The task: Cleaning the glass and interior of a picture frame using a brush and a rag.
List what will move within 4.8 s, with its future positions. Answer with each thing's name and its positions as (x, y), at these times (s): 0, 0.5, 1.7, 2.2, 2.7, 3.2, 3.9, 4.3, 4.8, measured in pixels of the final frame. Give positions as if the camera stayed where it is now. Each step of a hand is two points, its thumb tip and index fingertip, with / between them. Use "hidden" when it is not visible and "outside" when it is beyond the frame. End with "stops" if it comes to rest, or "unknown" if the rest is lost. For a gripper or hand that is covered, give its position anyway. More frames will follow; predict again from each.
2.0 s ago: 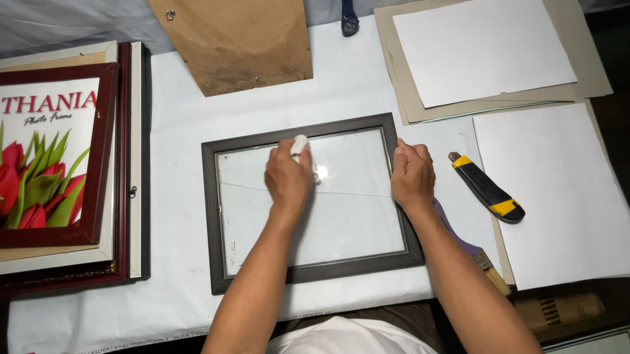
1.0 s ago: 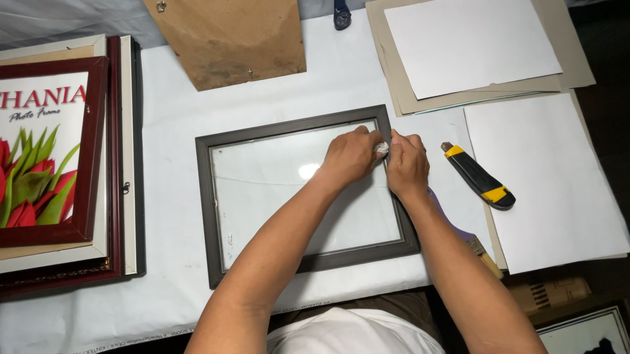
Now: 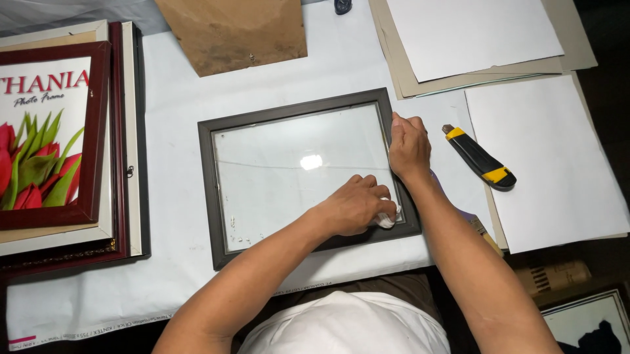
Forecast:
crumpled white rag: (386, 218) (277, 239) (370, 114) (246, 134) (215, 186) (222, 148) (218, 254) (260, 138) (316, 139)
left hand: (375, 221)/(385, 220) (265, 246)/(272, 243) (204, 173)/(197, 161) (200, 172)/(196, 159) (201, 173)/(195, 161) (196, 174)/(195, 161) (195, 173)/(194, 160) (203, 172)/(193, 159) (203, 171)/(195, 161)
right hand: (398, 123)/(393, 114) (396, 122)/(391, 113) (372, 120)/(387, 103) (246, 145)/(251, 132) (222, 185)/(214, 182) (232, 156)/(220, 143) (226, 255)/(216, 252) (272, 144)/(258, 132) (331, 144)/(320, 127)

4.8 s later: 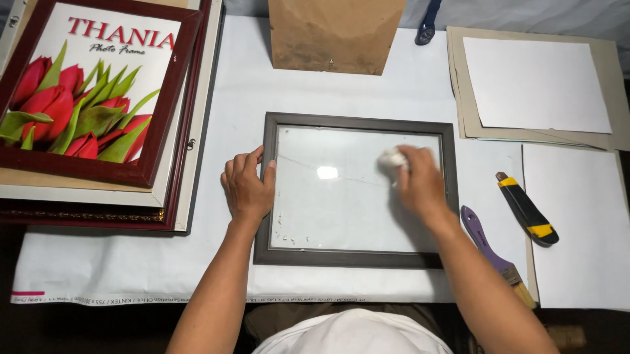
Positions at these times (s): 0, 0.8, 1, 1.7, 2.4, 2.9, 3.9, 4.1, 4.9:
crumpled white rag: (392, 159) (431, 193) (318, 162) (323, 202) (319, 217) (495, 165) (499, 179) stops
purple-handled paintbrush: (498, 262) (498, 262) (498, 262) (498, 262) (498, 262) (498, 262) (501, 266) (512, 255) (471, 152)
right hand: (404, 168)/(399, 150) (423, 205)/(436, 186) (317, 180)/(323, 159) (328, 216)/(327, 194) (320, 232)/(318, 211) (485, 173)/(500, 163) (484, 248)/(497, 243) (500, 237)/(511, 233) (481, 151)/(479, 139)

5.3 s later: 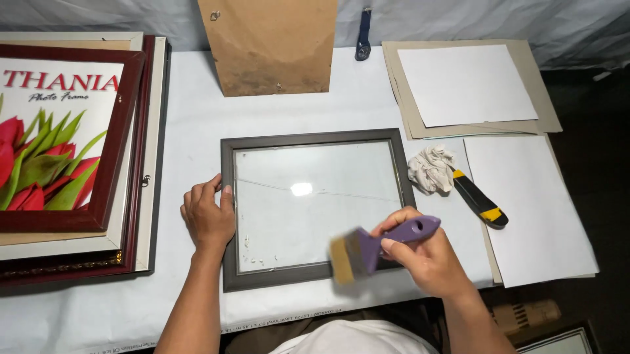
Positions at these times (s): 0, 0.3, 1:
purple-handled paintbrush: (376, 246) (471, 249) (465, 250)
white paper sheet: (466, 85) (466, 85) (478, 80)
right hand: (386, 242)/(383, 231) (464, 219)/(482, 213) (463, 107)/(460, 112)

